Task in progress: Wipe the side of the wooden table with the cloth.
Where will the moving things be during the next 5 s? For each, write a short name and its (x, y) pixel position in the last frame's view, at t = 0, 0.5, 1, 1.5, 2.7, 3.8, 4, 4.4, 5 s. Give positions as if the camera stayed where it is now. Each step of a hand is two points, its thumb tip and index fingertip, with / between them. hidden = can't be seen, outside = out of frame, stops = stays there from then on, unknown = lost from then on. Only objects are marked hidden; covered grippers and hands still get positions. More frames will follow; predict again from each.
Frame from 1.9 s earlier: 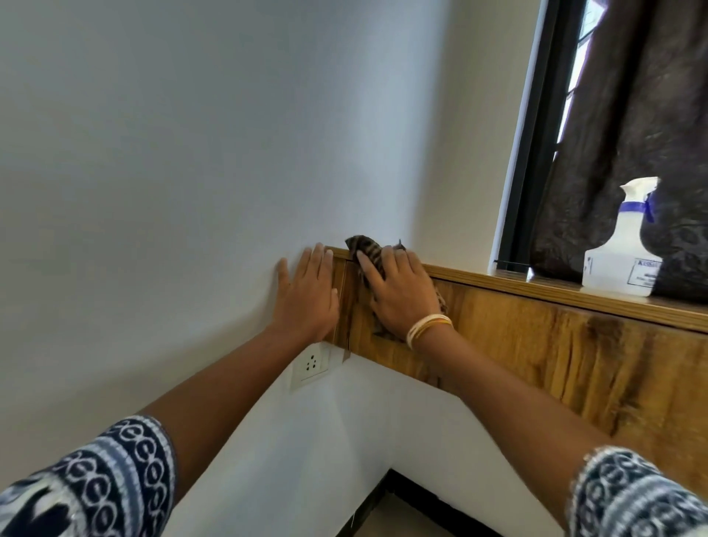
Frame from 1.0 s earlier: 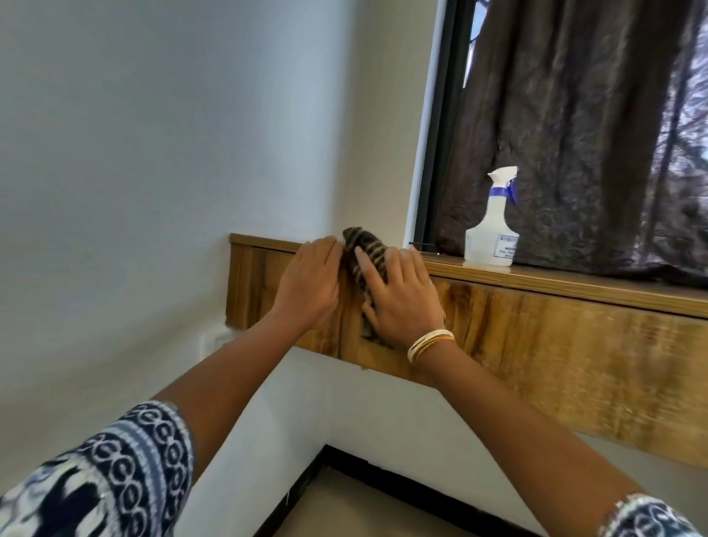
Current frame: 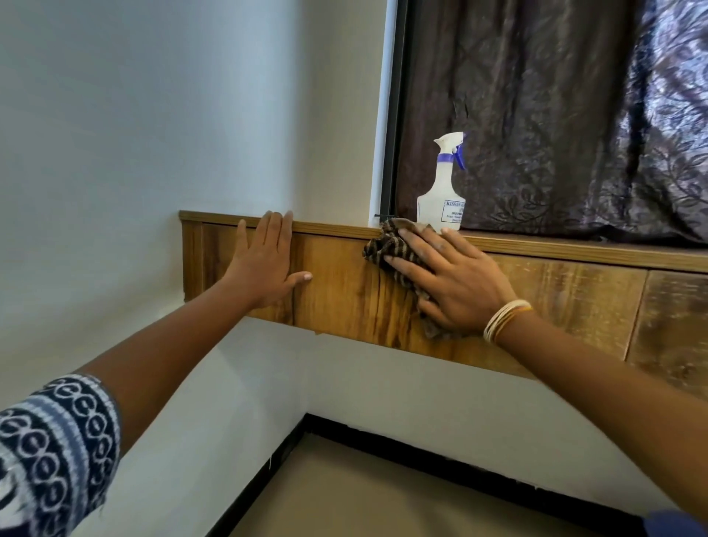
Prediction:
brown checked cloth: (398, 252) (395, 235) (471, 245) (385, 239) (464, 288) (584, 280) (581, 296) (573, 343) (576, 343)
left hand: (311, 268)/(285, 212) (311, 268)/(285, 210) (309, 269)/(284, 210) (342, 264)/(340, 208) (419, 256)/(411, 229) (467, 249)/(467, 231) (474, 249)/(471, 234) (471, 246)/(467, 231) (469, 247)/(466, 228)
right hand: (416, 297)/(397, 254) (403, 278)/(386, 233) (467, 274)/(476, 222) (389, 273)/(390, 224) (464, 323)/(460, 278) (564, 306)/(608, 263) (562, 316)/(613, 278) (552, 351)/(608, 331) (551, 354)/(609, 333)

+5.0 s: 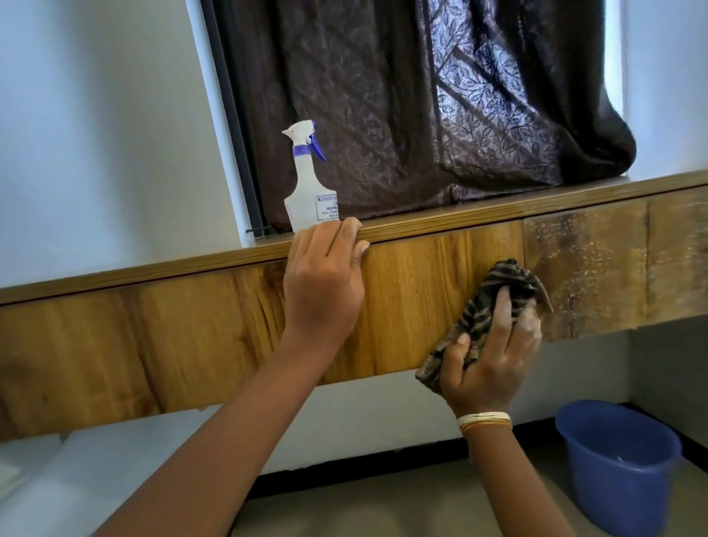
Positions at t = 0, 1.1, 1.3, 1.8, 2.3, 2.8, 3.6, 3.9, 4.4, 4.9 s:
brown checked cloth: (485, 310) (516, 197) (540, 213) (654, 212) (582, 215) (575, 246) (673, 194) (685, 233) outside (672, 179)
left hand: (357, 242)/(347, 221) (502, 213)/(499, 191) (511, 212)/(499, 190) (516, 211)/(505, 190) (520, 212)/(512, 192) (512, 215)/(506, 192) (632, 204)/(628, 172) (647, 182)/(640, 163) stops
right hand: (467, 329)/(508, 290) (523, 235)/(518, 192) (553, 251)/(552, 195) (632, 248)/(663, 195) (580, 254)/(600, 189) (604, 282)/(604, 221) (690, 235)/(692, 165) (701, 266)/(704, 203) outside (681, 182)/(676, 156)

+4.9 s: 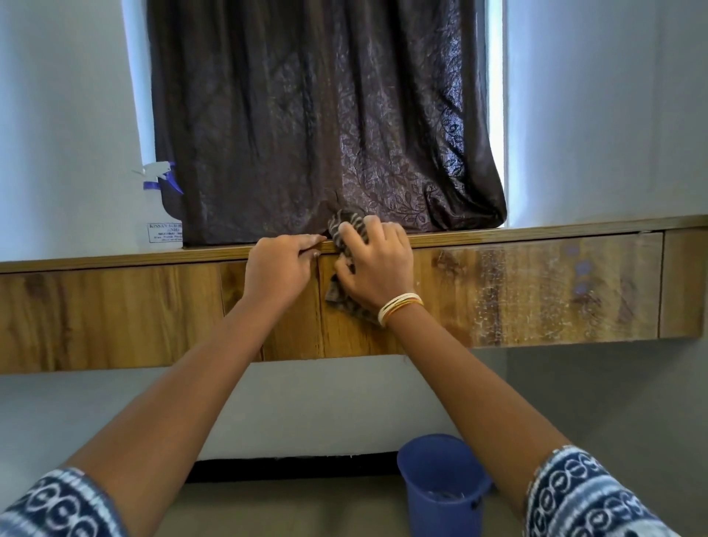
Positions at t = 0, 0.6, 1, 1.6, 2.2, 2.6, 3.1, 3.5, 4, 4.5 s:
brown checked cloth: (344, 244) (323, 264) (354, 274) (215, 317) (295, 298) (447, 269) (448, 248) (447, 266) (598, 280) (636, 248)
left hand: (313, 244)/(316, 228) (310, 245)/(317, 226) (209, 301)/(166, 240) (185, 327)/(155, 249) (250, 295)/(258, 241) (393, 317)/(369, 228) (417, 316)/(401, 226) (425, 315)/(416, 226) (513, 312)/(494, 224) (508, 310)/(490, 222)
right hand: (345, 247)/(354, 226) (333, 220)/(346, 237) (368, 224)/(380, 231) (233, 338)/(208, 309) (299, 322)/(276, 291) (450, 290)/(458, 243) (455, 254)/(467, 214) (456, 284)/(464, 241) (588, 282)/(635, 263) (640, 256)/(676, 220)

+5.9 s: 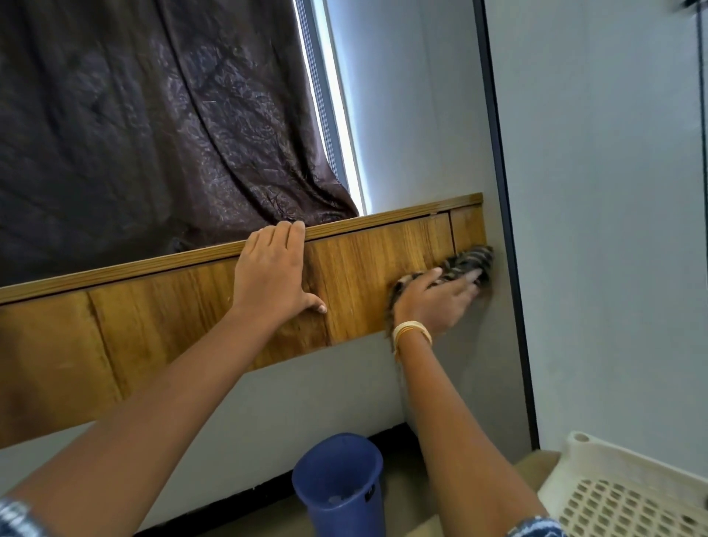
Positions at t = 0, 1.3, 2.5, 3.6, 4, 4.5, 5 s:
brown checked cloth: (448, 275) (363, 311) outside outside outside outside outside
left hand: (330, 308)/(298, 225) (268, 315)/(261, 229) outside outside outside outside outside
right hand: (430, 267)/(468, 264) (370, 291)/(412, 298) outside outside outside outside outside

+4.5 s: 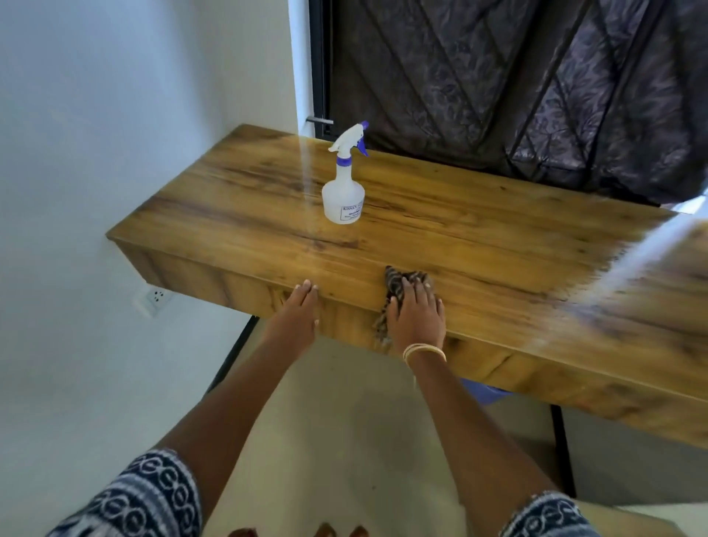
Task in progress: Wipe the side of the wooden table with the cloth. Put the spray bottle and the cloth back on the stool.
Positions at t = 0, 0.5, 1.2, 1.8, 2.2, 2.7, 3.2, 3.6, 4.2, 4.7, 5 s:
brown checked cloth: (395, 293) (337, 272) (380, 278) (536, 316) (673, 357) outside (684, 453) (644, 534) outside (577, 452) (449, 327)
left hand: (313, 315)/(311, 282) (308, 316)/(313, 277) (342, 316)/(309, 281) (524, 343)/(516, 288) (616, 383)/(611, 322) (651, 390)/(629, 343) outside/(686, 420) outside outside (620, 445)/(600, 440) (473, 317)/(453, 321)
right hand: (394, 300)/(407, 280) (343, 282)/(350, 262) (384, 280)/(391, 260) (548, 309)/(551, 290) (690, 346)/(699, 329) outside outside/(703, 446) (699, 532)/(702, 527) outside (604, 416)/(591, 415) (482, 302)/(477, 307)

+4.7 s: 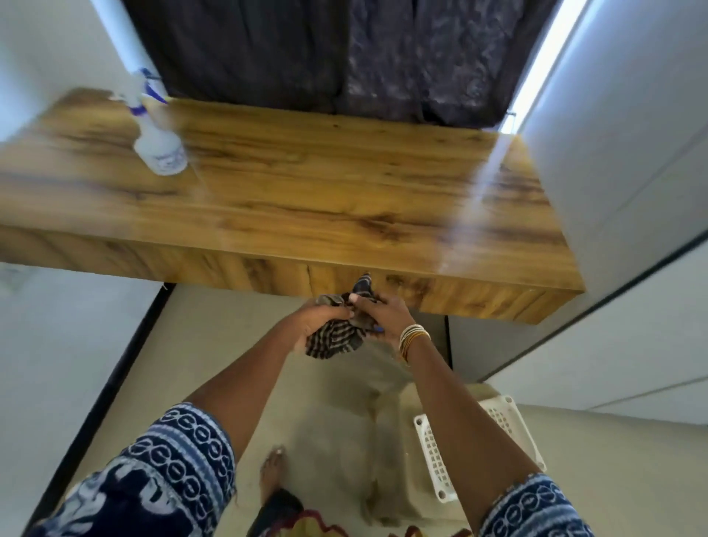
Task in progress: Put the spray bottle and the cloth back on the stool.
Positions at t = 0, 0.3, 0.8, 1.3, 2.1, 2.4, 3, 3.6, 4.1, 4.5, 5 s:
brown checked cloth: (341, 327) (233, 246) (159, 210) (145, 213) (133, 207) (133, 207) (133, 207) (133, 207) (133, 207) (133, 207) (137, 201)
white spray bottle with blue trigger: (154, 137) (154, 137) (154, 137) (162, 138) (325, 218) (433, 316) (481, 438) (453, 446) (480, 454) hidden hidden
left hand: (351, 310)/(349, 312) (235, 231)/(237, 241) (153, 192)/(144, 200) (134, 162)/(123, 154) (270, 247)/(283, 234) (376, 323)/(388, 312) (423, 414)/(434, 405) (403, 427)/(415, 419) (354, 361)/(364, 341) (208, 267)/(213, 255) (155, 238)/(117, 199)
right hand: (344, 292)/(351, 297) (245, 218)/(254, 226) (168, 159)/(173, 159) (138, 126)/(157, 126) (307, 202)/(328, 208) (426, 303)/(443, 311) (466, 427)/(475, 436) (437, 448)/(459, 448) (365, 385)/(390, 370) (240, 252)/(256, 237) (141, 189)/(171, 195)

